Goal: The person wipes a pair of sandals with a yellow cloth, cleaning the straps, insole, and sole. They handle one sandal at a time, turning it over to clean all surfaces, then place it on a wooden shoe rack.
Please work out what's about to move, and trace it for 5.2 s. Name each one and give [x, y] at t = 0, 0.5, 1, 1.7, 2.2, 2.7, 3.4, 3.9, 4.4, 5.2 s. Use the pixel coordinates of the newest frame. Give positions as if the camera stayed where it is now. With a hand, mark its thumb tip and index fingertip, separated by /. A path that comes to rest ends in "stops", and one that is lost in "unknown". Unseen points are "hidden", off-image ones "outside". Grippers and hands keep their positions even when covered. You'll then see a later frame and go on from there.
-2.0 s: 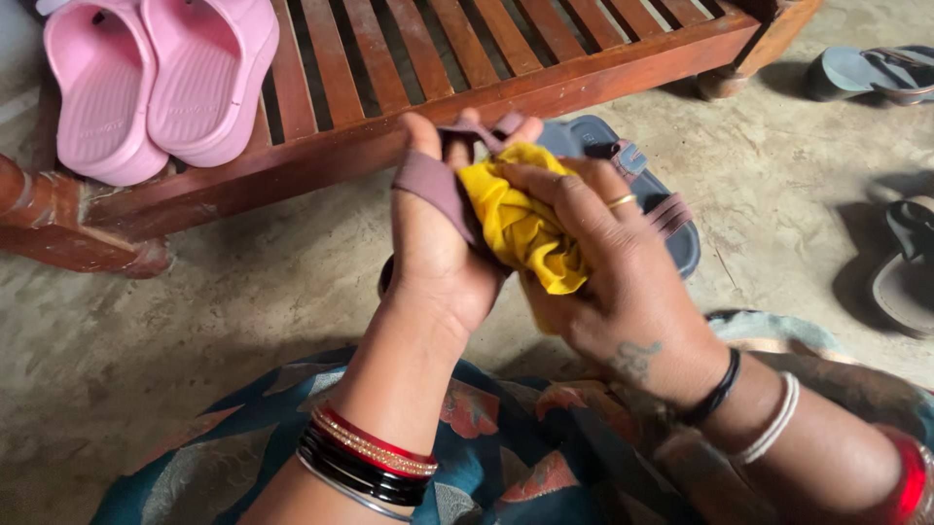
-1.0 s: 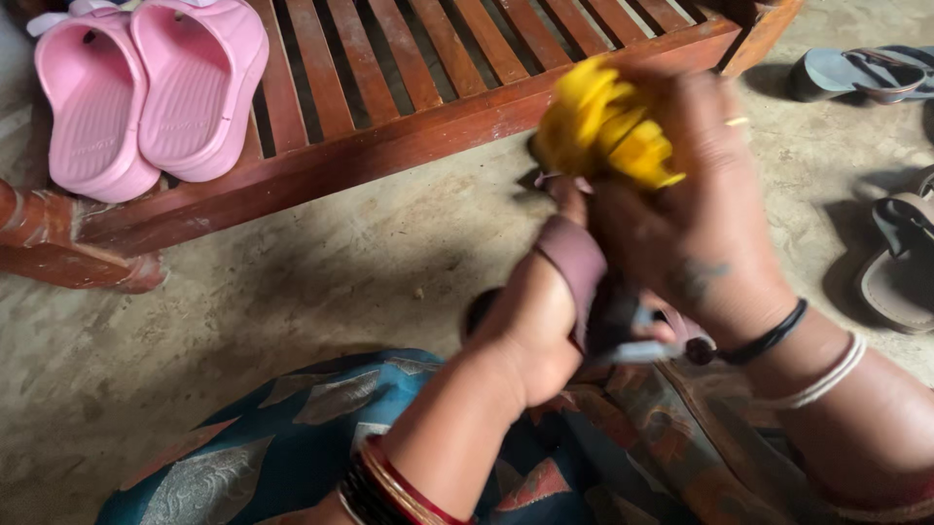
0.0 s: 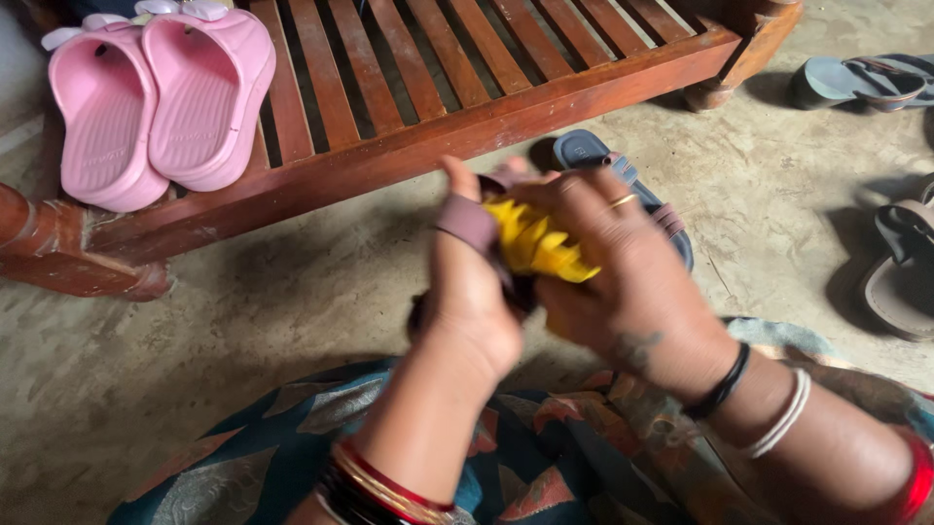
yellow cloth: [540, 245] [524, 248] [590, 177] [501, 218] [448, 94] [486, 89] [694, 166] [623, 183] [626, 189] [711, 146]
grey sandal with mauve straps: [496, 248] [484, 230] [536, 265] [476, 192] [455, 275] [492, 276] [474, 220] [511, 265] [506, 259] [557, 267]
left hand: [436, 158]/[529, 167] [423, 143]/[514, 127] [505, 157]/[585, 162] [368, 92]/[488, 46] [316, 155]/[436, 70] [389, 157]/[502, 113] [315, 94]/[499, 93] [486, 136]/[617, 185] [475, 138]/[598, 188] [471, 240]/[475, 245]
right hand: [546, 290]/[509, 185] [520, 308]/[509, 202] [581, 249]/[589, 141] [515, 279]/[514, 150] [466, 175]/[464, 1] [519, 157]/[489, 0] [669, 199]/[683, 110] [599, 227]/[618, 134] [591, 214]/[609, 146] [684, 178]/[720, 100]

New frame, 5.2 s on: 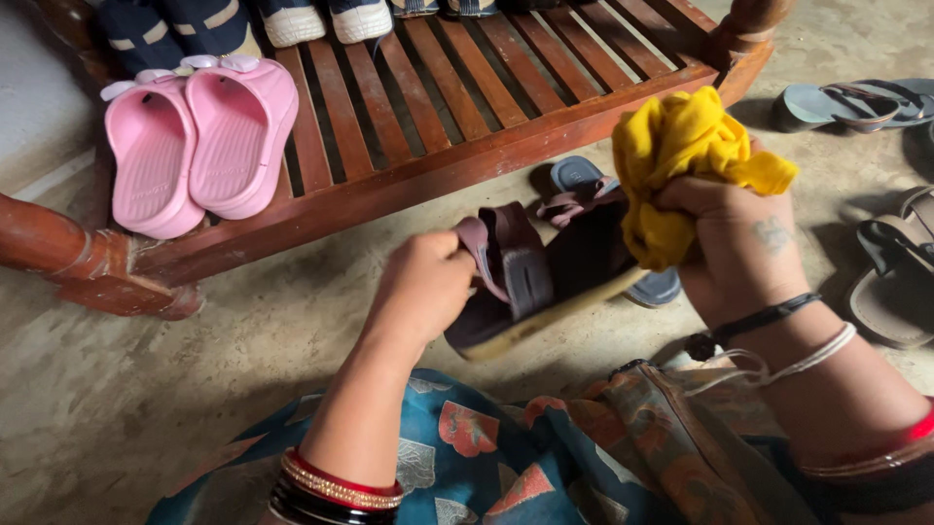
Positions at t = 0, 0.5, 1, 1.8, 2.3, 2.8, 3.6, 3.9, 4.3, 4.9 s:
yellow cloth: [683, 163] [597, 207] [502, 274] [519, 248] [549, 215] [639, 154] [768, 117] [744, 138] [498, 272] [473, 314]
grey sandal with mauve straps: [552, 274] [544, 313] [542, 262] [548, 237] [554, 265] [536, 219] [620, 186] [601, 190] [473, 200] [487, 187]
left hand: [473, 252]/[477, 257] [489, 218]/[530, 230] [449, 191]/[527, 181] [387, 200]/[470, 168] [445, 196]/[548, 164] [355, 177]/[453, 137] [596, 276]/[479, 168] [604, 312]/[497, 211] [445, 187]/[517, 198] [420, 184]/[508, 195]
right hand: [661, 192]/[689, 123] [577, 251]/[605, 169] [526, 327]/[516, 224] [541, 298]/[505, 206] [562, 254]/[545, 167] [599, 183]/[617, 117] [720, 123]/[753, 83] [708, 120]/[699, 102] [479, 320]/[508, 248] [482, 352]/[459, 252]

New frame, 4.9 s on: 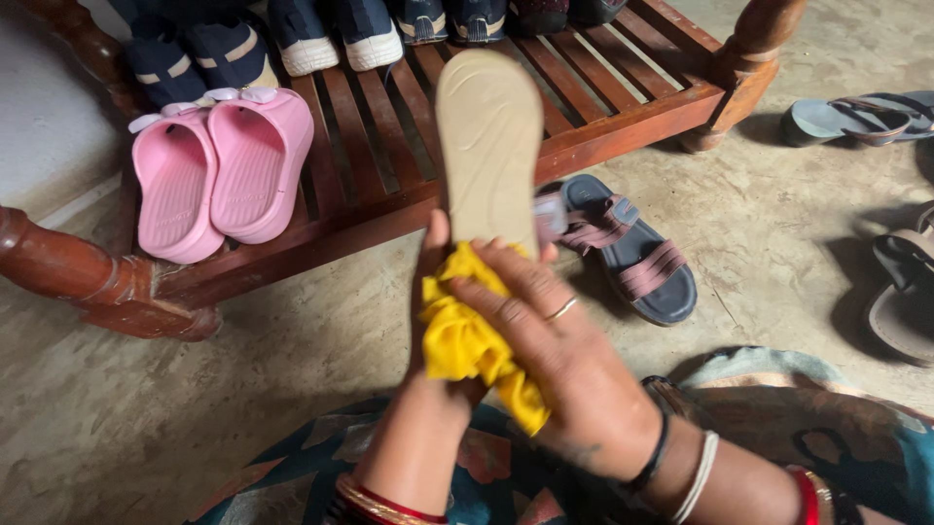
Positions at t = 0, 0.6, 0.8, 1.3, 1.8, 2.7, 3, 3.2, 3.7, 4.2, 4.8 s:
yellow cloth: [479, 335] [509, 290] [503, 293] [481, 319] [693, 166] [576, 223] [607, 228] [662, 218] [661, 242] [699, 148] [635, 147]
grey sandal with mauve straps: [490, 211] [509, 188] [510, 189] [501, 189] [613, 189] [556, 187] [568, 186] [596, 190] [590, 175] [582, 214] [582, 161]
left hand: [426, 209]/[511, 218] [450, 220]/[499, 218] [449, 229]/[490, 217] [441, 211]/[517, 215] [558, 244]/[586, 280] [511, 233]/[544, 241] [544, 257]/[538, 313] [593, 285]/[550, 304] [529, 250]/[499, 222] [569, 259]/[554, 213] [537, 238]/[519, 191]
right hand: [488, 373]/[464, 276] [554, 249]/[519, 209] [514, 353]/[501, 253] [504, 375]/[471, 266] [651, 145]/[687, 97] [578, 221]/[575, 194] [586, 202]/[588, 180] [634, 164]/[615, 156] [648, 173]/[622, 167] [704, 122]/[716, 105] [620, 211]/[628, 134]

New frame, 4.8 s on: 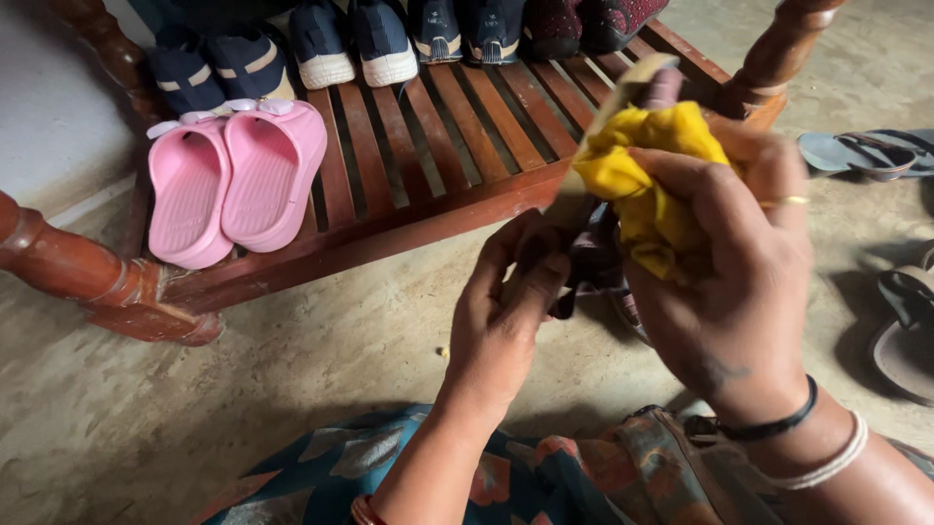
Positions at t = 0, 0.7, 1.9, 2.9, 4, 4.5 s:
yellow cloth: [657, 182] [686, 310] [605, 417] hidden [718, 464] [621, 389]
grey sandal with mauve straps: [601, 190] [484, 187] [474, 258] hidden [765, 64] [529, 227]
left hand: [554, 262]/[537, 215] [428, 229]/[494, 209] [462, 349]/[458, 220] unknown
right hand: [639, 242]/[651, 170] [726, 241]/[677, 245] [554, 333]/[590, 222] unknown

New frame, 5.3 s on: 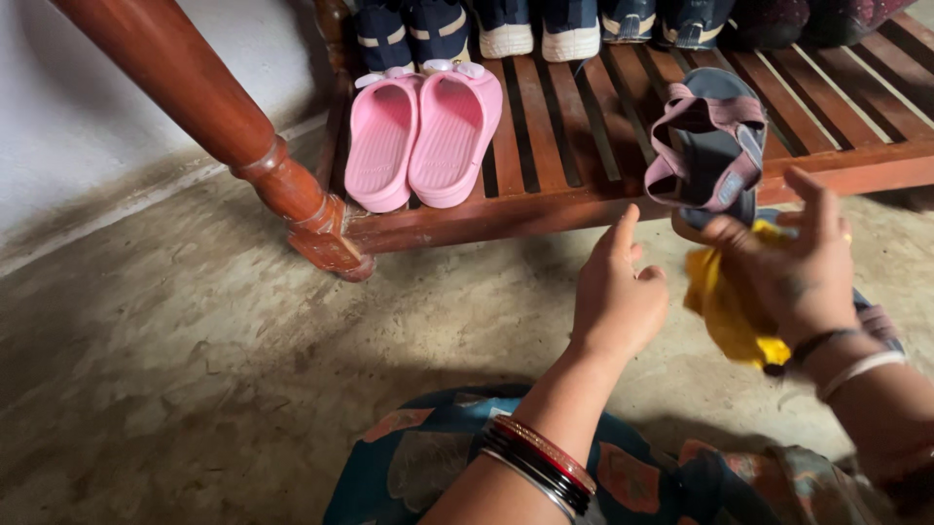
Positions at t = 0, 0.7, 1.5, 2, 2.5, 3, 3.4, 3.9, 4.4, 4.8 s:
yellow cloth: [734, 303] [717, 252] outside [850, 389] [867, 406] outside outside [800, 280] [757, 317] [883, 252]
grey sandal with mauve straps: [712, 153] [653, 97] [728, 109] stops
grey sandal with mauve straps: [839, 299] [839, 299] [839, 299] [839, 299] [833, 295] [931, 386] [927, 406] [842, 325] [810, 288] [831, 275]
left hand: [654, 268]/[629, 206] [644, 239]/[617, 184] [754, 322]/[786, 258] [773, 348]/[804, 292] [778, 358]/[796, 299] [817, 320]/[748, 203] [844, 349]/[850, 354] [729, 244]/[782, 257] [698, 229]/[787, 248] [744, 257]/[744, 229]
right hand: [716, 235]/[796, 175] [687, 183]/[704, 138] [871, 320]/[875, 264] [798, 335]/[815, 271] [809, 357]/[814, 338] outside outside [774, 278]/[802, 229] [768, 369]/[766, 290] [861, 293]/[896, 231]

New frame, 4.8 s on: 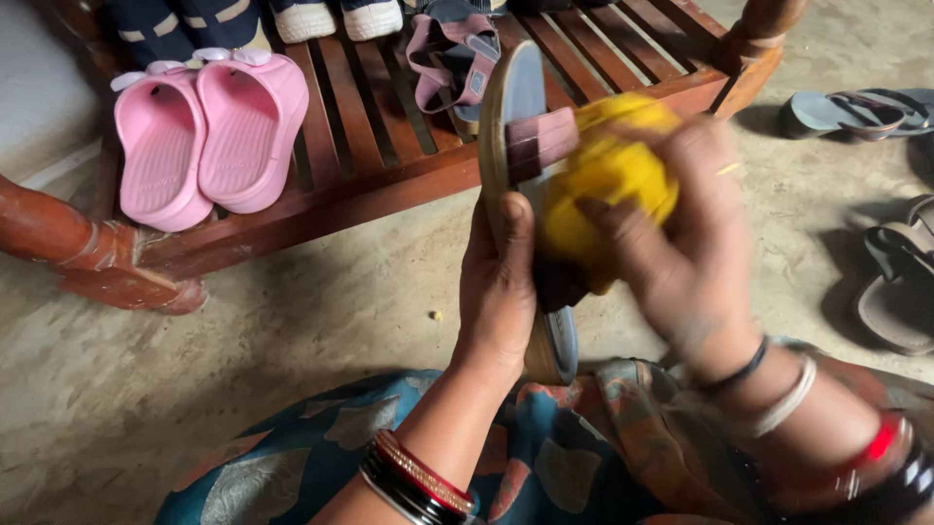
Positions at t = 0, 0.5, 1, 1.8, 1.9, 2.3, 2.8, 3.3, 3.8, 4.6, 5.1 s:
yellow cloth: [613, 182] [654, 173] [586, 186] [569, 235] [604, 200] [521, 242] [668, 107] [729, 78] [683, 172] [607, 185] [566, 203]
grey sandal with mauve straps: [528, 211] [522, 212] [537, 234] [484, 219] [486, 220] [544, 234] [569, 234] [569, 220] [591, 207] [575, 233] [530, 247]
left hand: [513, 208]/[527, 182] [463, 202]/[535, 199] [462, 208]/[542, 191] [409, 182]/[490, 162] [406, 181]/[485, 163] [506, 216]/[540, 200] [521, 201]/[591, 214] [506, 193]/[579, 216] [523, 195]/[579, 213] [525, 186]/[562, 200] [503, 181]/[531, 172]
right hand: [607, 223]/[617, 161] [659, 161]/[662, 125] [601, 239]/[595, 180] [591, 245]/[582, 197] [623, 202]/[625, 158] [541, 279]/[533, 207] [648, 161]/[676, 87] [711, 137]/[741, 63] [674, 180]/[676, 119] [610, 215]/[598, 163] [585, 252]/[557, 173]

